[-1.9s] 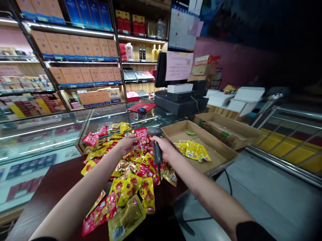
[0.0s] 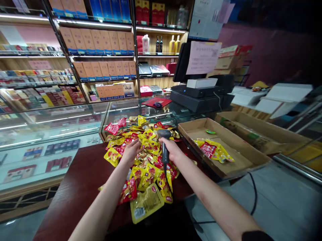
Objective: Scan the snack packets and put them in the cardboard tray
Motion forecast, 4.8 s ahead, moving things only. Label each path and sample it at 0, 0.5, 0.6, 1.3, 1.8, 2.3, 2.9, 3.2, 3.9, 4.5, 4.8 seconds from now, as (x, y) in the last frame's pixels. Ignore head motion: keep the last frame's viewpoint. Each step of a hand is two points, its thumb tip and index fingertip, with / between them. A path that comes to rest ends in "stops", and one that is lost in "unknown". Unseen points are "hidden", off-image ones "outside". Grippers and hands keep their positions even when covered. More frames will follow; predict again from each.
handheld barcode scanner: (165, 143) (164, 145) (167, 144) (172, 143) (173, 147) (167, 152) (167, 152) (167, 152) (182, 139) (214, 135) (230, 133)
yellow snack packet: (149, 137) (151, 138) (151, 137) (159, 138) (154, 125) (153, 125) (153, 125) (153, 125) (163, 135) (218, 135) hidden
left hand: (140, 142)/(140, 139) (149, 144)/(146, 139) (149, 143)/(148, 140) (162, 138)/(159, 138) (157, 127)/(152, 126) (156, 127)/(151, 126) (157, 127)/(152, 127) (157, 128)/(152, 127) (164, 136)/(159, 135) (214, 129)/(213, 129) (198, 129)/(195, 127)
right hand: (159, 140)/(161, 142) (160, 140)/(160, 141) (162, 140)/(163, 141) (168, 139)/(168, 140) (166, 148)/(166, 147) (161, 153)/(162, 154) (161, 153)/(163, 155) (161, 153)/(162, 154) (176, 138)/(175, 137) unknown

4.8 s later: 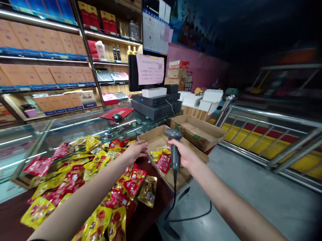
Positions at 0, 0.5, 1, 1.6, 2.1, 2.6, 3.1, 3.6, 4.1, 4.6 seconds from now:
handheld barcode scanner: (174, 145) (113, 159) (109, 161) (105, 168) (95, 190) (92, 192) (91, 192) (90, 193) (126, 165) (176, 151)
small yellow snack packet: hidden (93, 160) (93, 161) (80, 162) (84, 151) (83, 149) (83, 150) (85, 151) (105, 157) (162, 142)
left hand: (149, 144)/(148, 141) (75, 164)/(78, 158) (89, 173)/(88, 162) (85, 169)/(87, 167) (86, 158)/(88, 159) (84, 156)/(86, 153) (84, 157)/(86, 154) (84, 157)/(89, 154) (106, 164)/(108, 162) (161, 144)/(157, 138)
right hand: (168, 142)/(167, 141) (107, 158)/(107, 158) (102, 159)/(105, 157) (95, 171)/(98, 168) (81, 198)/(89, 198) (77, 201)/(85, 202) (76, 200)/(85, 203) (75, 202)/(84, 201) (116, 166)/(120, 161) (169, 148)/(170, 145)

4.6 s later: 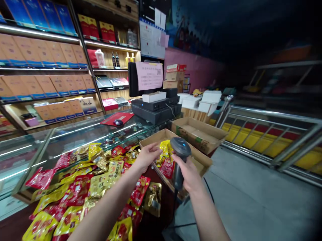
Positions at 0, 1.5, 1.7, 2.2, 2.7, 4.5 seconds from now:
handheld barcode scanner: (180, 157) (123, 173) (123, 172) (107, 178) (103, 191) (124, 168)
pale gold snack packet: (115, 170) (112, 172) (112, 171) (99, 170) (93, 171) (109, 169)
left hand: (164, 151)/(159, 143) (103, 175)/(103, 166) (104, 173)/(104, 166) (99, 178)/(102, 172) (92, 173)/(93, 167) (104, 166)/(107, 164)
right hand: (172, 154)/(173, 152) (115, 173)/(117, 171) (117, 171)/(118, 171) (100, 179)/(100, 174) (91, 198)/(95, 195) (118, 166)/(116, 164)

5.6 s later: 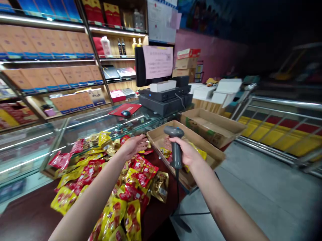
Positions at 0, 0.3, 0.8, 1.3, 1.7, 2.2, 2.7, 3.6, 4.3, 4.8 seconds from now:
handheld barcode scanner: (176, 143) (139, 158) (130, 164) (131, 159) (133, 160) (130, 160) (126, 158) (120, 192) (120, 195) (150, 158)
pale gold snack packet: (174, 149) (188, 147) stops
pale gold snack packet: hidden (114, 169) (111, 170) (113, 167) (114, 160) (116, 162) (115, 166) (117, 154) (118, 154) (135, 155)
left hand: (143, 136)/(147, 137) (97, 154)/(103, 151) (96, 167)/(100, 163) (98, 167)/(95, 158) (96, 168)/(92, 163) (105, 173)/(93, 156) (111, 165)/(110, 164) (113, 158)/(112, 157) (113, 157)/(113, 156) (129, 155)/(131, 154)
right hand: (170, 140)/(168, 137) (132, 156)/(131, 153) (122, 162)/(124, 161) (125, 157)/(126, 156) (127, 157)/(131, 156) (123, 161)/(128, 158) (117, 163)/(119, 157) (110, 196)/(115, 198) (108, 200)/(115, 202) (143, 157)/(141, 155)

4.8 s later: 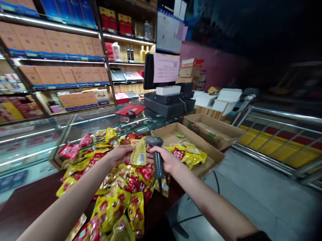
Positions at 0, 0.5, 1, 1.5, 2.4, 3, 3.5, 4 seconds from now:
handheld barcode scanner: (156, 152) (197, 131) (144, 147) (111, 161) (118, 161) (134, 170) (130, 178) (130, 179)
pale gold snack packet: (138, 152) (173, 141) stops
red snack packet: hidden hidden hidden (97, 164) (100, 159) (120, 144) (122, 149) hidden
left hand: (137, 148)/(138, 147) (171, 123)/(172, 128) (108, 147)/(112, 145) (90, 167)/(91, 160) (101, 162)/(102, 161) (123, 143)/(121, 143) (126, 150)/(119, 151) unknown
right hand: (150, 151)/(148, 148) (191, 128)/(192, 128) (138, 147)/(136, 144) (103, 161)/(104, 158) (109, 163)/(110, 156) (125, 174)/(128, 175) (123, 183)/(126, 187) (122, 184)/(126, 188)

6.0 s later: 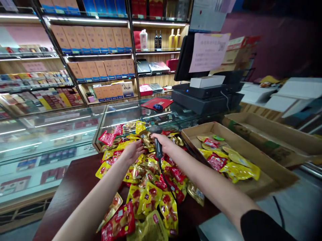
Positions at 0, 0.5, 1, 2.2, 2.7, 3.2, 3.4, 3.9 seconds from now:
handheld barcode scanner: hidden (158, 147) (172, 169) (167, 192) (191, 164) (240, 143) (247, 140) (195, 147)
shiny gold foil snack packet: hidden (147, 145) (152, 158) (152, 152) (169, 155) (217, 134) (227, 141) hidden
left hand: (142, 142)/(143, 141) (148, 148)/(146, 144) (151, 159)/(146, 155) (150, 156)/(147, 152) (165, 159)/(161, 154) (211, 137)/(212, 134) (213, 134)/(212, 130) (159, 142)/(158, 136)

